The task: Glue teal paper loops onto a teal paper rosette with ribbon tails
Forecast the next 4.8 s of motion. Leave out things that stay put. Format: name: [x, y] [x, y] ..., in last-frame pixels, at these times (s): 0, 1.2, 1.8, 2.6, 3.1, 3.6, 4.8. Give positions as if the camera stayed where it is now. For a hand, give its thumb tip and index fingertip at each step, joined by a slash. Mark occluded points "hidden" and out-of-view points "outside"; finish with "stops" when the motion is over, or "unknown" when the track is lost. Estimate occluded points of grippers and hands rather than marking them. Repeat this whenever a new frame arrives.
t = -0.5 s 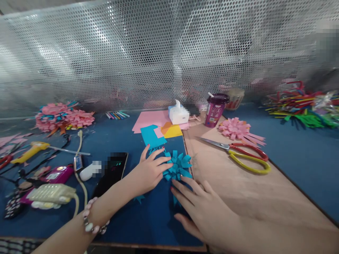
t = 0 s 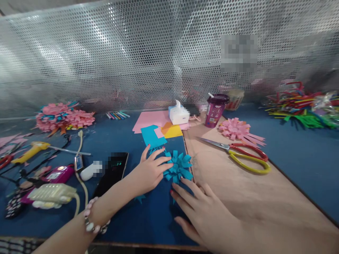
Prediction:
teal paper ribbon tail: hidden hidden hidden [139, 178] [148, 192] hidden [166, 191]
teal paper ribbon tail: [140, 198] [140, 198] [136, 192] [132, 185] [158, 201] [153, 205] [186, 191]
left hand: [164, 172]/[175, 166] [107, 133]/[117, 130] [111, 134]/[120, 132] [151, 219]/[143, 190] [155, 249]/[165, 225] unknown
right hand: [175, 217]/[171, 193] [96, 201]/[124, 225] [93, 201]/[124, 226] [190, 178]/[207, 210] [171, 231]/[163, 216] outside/[152, 226] [211, 224]/[193, 210]

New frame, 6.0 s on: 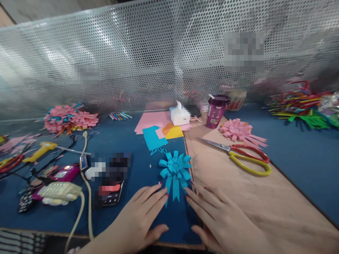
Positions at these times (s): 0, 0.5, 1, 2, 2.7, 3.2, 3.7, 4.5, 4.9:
left hand: [164, 224]/[170, 197] [163, 226]/[169, 198] [162, 229]/[169, 202] [164, 233]/[169, 199] [169, 174]/[171, 173] [172, 176]/[173, 175] [172, 179]/[172, 176] [170, 174]/[171, 174] [171, 175]/[172, 175]
right hand: [192, 225]/[184, 199] [191, 222]/[184, 200] [184, 161]/[175, 152] [181, 153]/[173, 149] [184, 160]/[178, 163] [184, 160]/[180, 163] [185, 167]/[181, 169] [181, 177]/[179, 174] [180, 175]/[179, 173]

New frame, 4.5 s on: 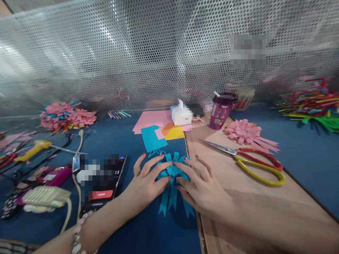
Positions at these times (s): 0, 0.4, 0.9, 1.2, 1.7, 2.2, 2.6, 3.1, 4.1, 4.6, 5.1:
left hand: [168, 181]/[170, 181] [169, 182]/[170, 182] [169, 186]/[170, 182] [167, 201]/[168, 172] [169, 203]/[168, 169] [165, 201]/[168, 192] [165, 207]/[168, 192] [167, 206]/[170, 186] [167, 198]/[171, 185] [168, 198]/[171, 183] [167, 200]/[169, 187]
right hand: [181, 185]/[178, 181] [179, 182]/[179, 180] [180, 191]/[177, 187] [181, 197]/[174, 194] stops

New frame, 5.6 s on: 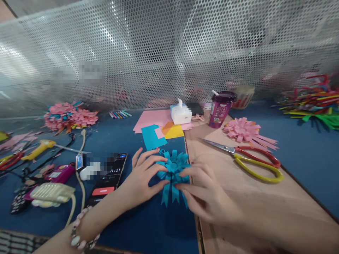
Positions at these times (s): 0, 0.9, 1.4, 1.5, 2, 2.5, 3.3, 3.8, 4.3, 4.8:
left hand: [167, 180]/[168, 174] [179, 183]/[179, 176] [177, 186]/[175, 184] [177, 188]/[175, 186] [169, 185]/[172, 184] [169, 186]/[173, 181] [169, 184]/[174, 177] [168, 181]/[172, 173] [168, 178]/[169, 177] [169, 178]/[171, 176]
right hand: [187, 187]/[177, 187] [194, 164]/[189, 173] [194, 166]/[189, 175] [193, 166]/[189, 175] [184, 207]/[177, 201] [179, 216]/[172, 204] stops

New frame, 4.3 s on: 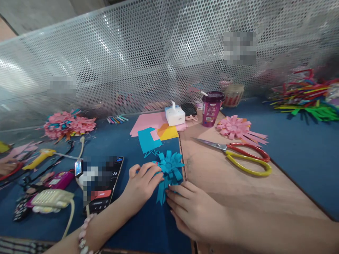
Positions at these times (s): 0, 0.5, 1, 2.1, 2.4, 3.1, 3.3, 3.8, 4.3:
left hand: [162, 178]/[163, 177] [162, 178]/[164, 176] [157, 170]/[159, 161] [163, 185]/[165, 158] [165, 186]/[166, 161] [161, 178]/[161, 163] [156, 175]/[156, 171] [155, 175]/[151, 175] [158, 176]/[158, 172]
right hand: [171, 211]/[166, 202] [171, 212]/[166, 202] [179, 192]/[174, 187] [182, 175]/[176, 170] [181, 175]/[174, 168] [179, 178]/[171, 175] [178, 174]/[175, 170] [179, 174]/[174, 168] [177, 181]/[171, 175]

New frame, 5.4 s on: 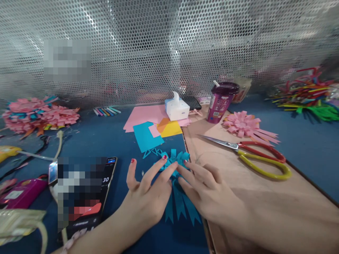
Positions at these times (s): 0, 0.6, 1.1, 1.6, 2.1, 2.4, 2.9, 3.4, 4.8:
thin teal paper scraps: [152, 153] [152, 153] [152, 153] [152, 153] [152, 153] [152, 153] [152, 153] [151, 152] [142, 157]
left hand: [170, 183]/[171, 186] [170, 183]/[172, 184] [155, 167]/[160, 158] [155, 169]/[160, 161] [155, 169]/[160, 161] [156, 170]/[160, 160] [155, 169]/[159, 150] [143, 157]/[146, 152] [150, 155]/[143, 138]
right hand: [185, 186]/[180, 180] [186, 191]/[178, 184] [197, 163]/[189, 161] [197, 162]/[187, 153] [198, 159]/[189, 155] [194, 155]/[185, 149] [185, 152]/[173, 143] [159, 150]/[159, 149] [151, 139]/[148, 142]

